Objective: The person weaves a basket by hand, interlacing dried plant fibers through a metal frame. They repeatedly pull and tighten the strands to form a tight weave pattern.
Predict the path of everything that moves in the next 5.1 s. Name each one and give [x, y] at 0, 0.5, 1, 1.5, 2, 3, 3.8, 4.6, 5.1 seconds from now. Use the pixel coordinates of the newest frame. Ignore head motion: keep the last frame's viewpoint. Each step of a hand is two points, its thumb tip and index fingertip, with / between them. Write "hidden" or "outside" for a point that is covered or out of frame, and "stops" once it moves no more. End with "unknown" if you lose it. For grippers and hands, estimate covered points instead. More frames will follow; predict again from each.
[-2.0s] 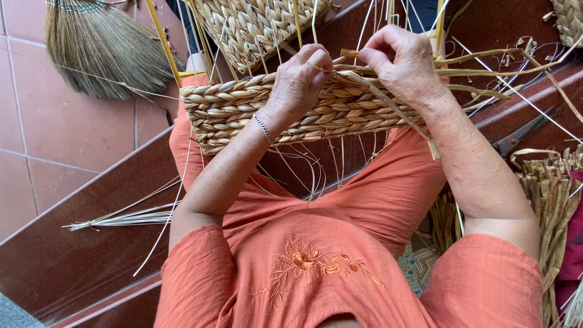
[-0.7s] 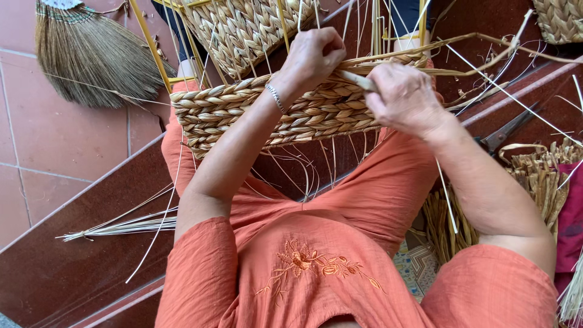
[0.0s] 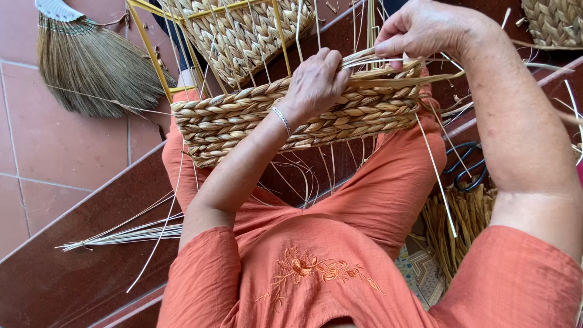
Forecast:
partly woven basket on yellow metal frame: [296, 105] [296, 108] [297, 105] [293, 102] [295, 103] [294, 103] [292, 103] [298, 84] [289, 96]
left hand: [348, 68]/[338, 64] [333, 77]/[335, 79] [325, 46]/[324, 26] [338, 48]/[345, 53] [359, 77]/[352, 70] [342, 39]/[334, 45] [318, 35]/[311, 15] [186, 70]/[187, 72] [155, 68]/[161, 67]
right hand: [376, 51]/[376, 51] [346, 60]/[364, 48] [375, 75]/[383, 70] [392, 93]/[400, 89] [398, 10]/[402, 6] [373, 70]/[389, 71] [452, 78]/[454, 64] [394, 68]/[409, 38] [424, 72]/[414, 57]

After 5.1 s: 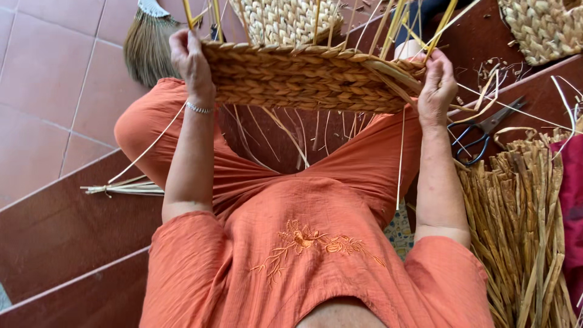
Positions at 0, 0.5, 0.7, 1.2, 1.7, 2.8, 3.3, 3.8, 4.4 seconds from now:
left hand: [189, 32]/[195, 32] [198, 41]/[205, 44] [204, 50]/[209, 54] [207, 40]/[197, 36] [360, 54]/[364, 26] [391, 79]/[377, 65] [375, 57]/[374, 55] [382, 39]/[390, 12] [393, 67]/[404, 53]
right hand: [437, 60]/[429, 49] [454, 61]/[437, 59] [440, 63]/[427, 63] [448, 58]/[434, 56] [422, 69]/[432, 62] [418, 45]/[429, 42] [401, 57]/[422, 56] [416, 81]/[437, 71] [449, 26]/[454, 27]

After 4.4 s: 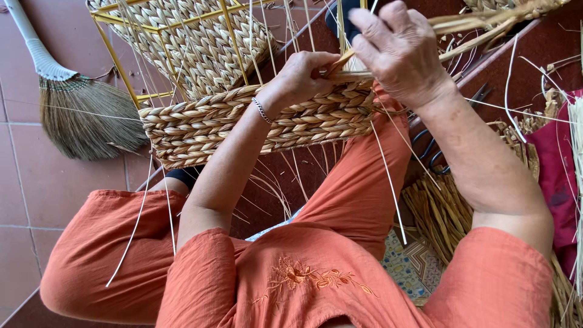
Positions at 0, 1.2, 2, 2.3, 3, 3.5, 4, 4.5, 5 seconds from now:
left hand: [333, 83]/[339, 68] [322, 55]/[315, 19] [353, 87]/[342, 74] [350, 63]/[347, 57] [340, 58]/[338, 38] [352, 67]/[353, 54] [351, 58]/[348, 40] [368, 71]/[350, 78] [340, 75]/[341, 53]
right hand: [364, 39]/[369, 40] [377, 81]/[390, 71] [376, 37]/[380, 40] [366, 58]/[377, 51] [379, 80]/[394, 65] [416, 62]/[421, 54] [374, 53]/[375, 56] [365, 63]/[365, 54] [373, 56]/[385, 53]

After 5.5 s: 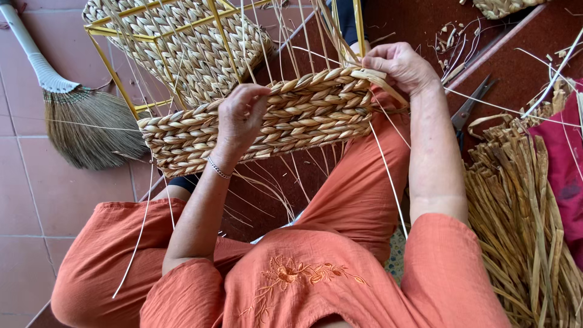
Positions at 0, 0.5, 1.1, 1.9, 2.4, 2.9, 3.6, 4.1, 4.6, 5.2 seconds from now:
left hand: [265, 95]/[269, 91] [275, 103]/[277, 98] [278, 108]/[280, 102] [312, 88]/[316, 84] [326, 87]/[329, 83] [378, 78]/[383, 19] [337, 59]/[341, 55] [327, 63]/[335, 60] [339, 98]/[352, 83] [336, 53]/[334, 57]
right hand: [369, 57]/[367, 59] [392, 61]/[386, 65] [431, 39]/[421, 57] [495, 22]/[478, 30] [492, 31]/[480, 31] outside [375, 76]/[380, 65] [368, 51]/[364, 64] [357, 56]/[361, 58] [359, 57]/[350, 59]

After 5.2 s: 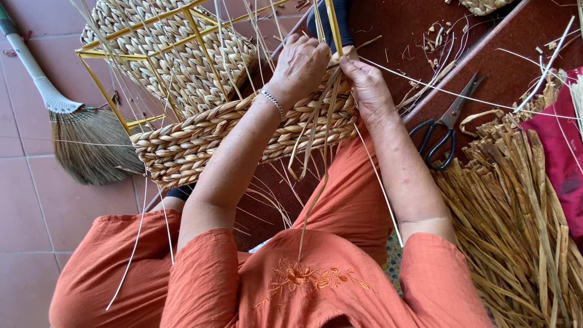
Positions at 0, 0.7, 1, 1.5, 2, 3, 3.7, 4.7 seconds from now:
left hand: [322, 57]/[321, 61] [317, 60]/[323, 58] [334, 57]/[335, 53] [313, 103]/[311, 76] [313, 70]/[315, 60] [300, 87]/[291, 62] [297, 72]/[296, 63] [285, 71]/[281, 53]
right hand: [345, 60]/[337, 62] [345, 63]/[335, 61] [344, 65]/[346, 62] [341, 59]/[350, 55] [337, 77]/[328, 64] [323, 71]/[320, 70] [316, 62]/[310, 56] [313, 77]/[316, 75]

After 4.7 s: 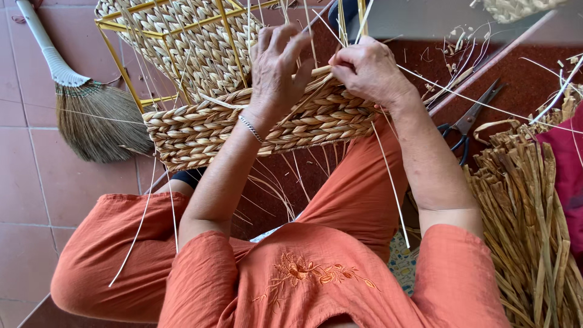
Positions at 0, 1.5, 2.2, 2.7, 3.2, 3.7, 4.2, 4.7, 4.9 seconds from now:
partly woven basket on yellow metal frame: [259, 109] [272, 105] [264, 112] [264, 112] [265, 114] [256, 119] [257, 117] stops
long dried plant fiber strand: hidden [522, 228] [450, 166] [196, 108] [217, 103] [234, 98] [231, 97] [229, 98] [234, 98]
left hand: [306, 65]/[304, 47] [297, 70]/[290, 67] [406, 147]/[410, 134] [27, 89]/[69, 61] unknown
right hand: [332, 74]/[335, 72] [499, 179]/[507, 183] [423, 144]/[431, 135] [463, 156]/[467, 151] [349, 50]/[351, 47] [349, 71]/[354, 67] [341, 48]/[346, 45] [331, 72]/[327, 64] [330, 61]/[332, 60]

